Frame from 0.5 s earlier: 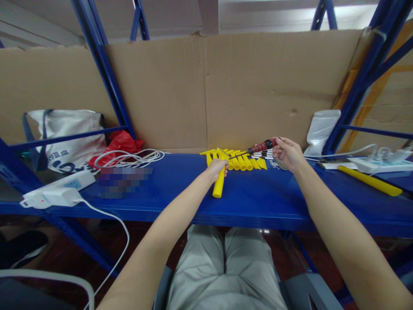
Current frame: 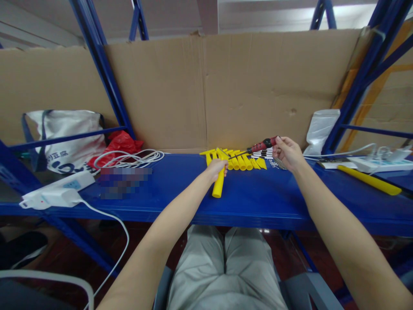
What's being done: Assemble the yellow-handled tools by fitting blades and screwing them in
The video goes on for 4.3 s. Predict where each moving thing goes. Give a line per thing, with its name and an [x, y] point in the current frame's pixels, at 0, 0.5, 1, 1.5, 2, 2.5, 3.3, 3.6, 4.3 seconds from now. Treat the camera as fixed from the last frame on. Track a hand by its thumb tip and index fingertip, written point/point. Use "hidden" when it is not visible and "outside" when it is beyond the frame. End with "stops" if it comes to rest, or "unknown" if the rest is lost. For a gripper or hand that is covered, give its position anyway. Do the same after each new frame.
yellow T-shaped tool handle: [220, 175] [220, 174] [221, 174] [223, 173] [224, 174] [225, 173] [225, 174] [225, 174] [231, 175]
red and black screwdriver: [259, 147] [264, 148] [252, 158] [237, 169] [238, 173] stops
left hand: [228, 164]/[227, 161] [227, 163]/[227, 161] [229, 162]/[227, 159] [229, 168]/[231, 152] [228, 171]/[237, 163] [229, 170]/[234, 161] [229, 171]/[235, 162] [229, 170]/[235, 161] [236, 170]/[243, 161]
right hand: [274, 136]/[277, 141] [282, 134]/[285, 141] [264, 142]/[270, 148] [247, 170]/[251, 167] [245, 174]/[249, 173] [281, 166]/[273, 166] [274, 171]/[270, 173] [271, 170]/[270, 171] [247, 161]/[248, 163]

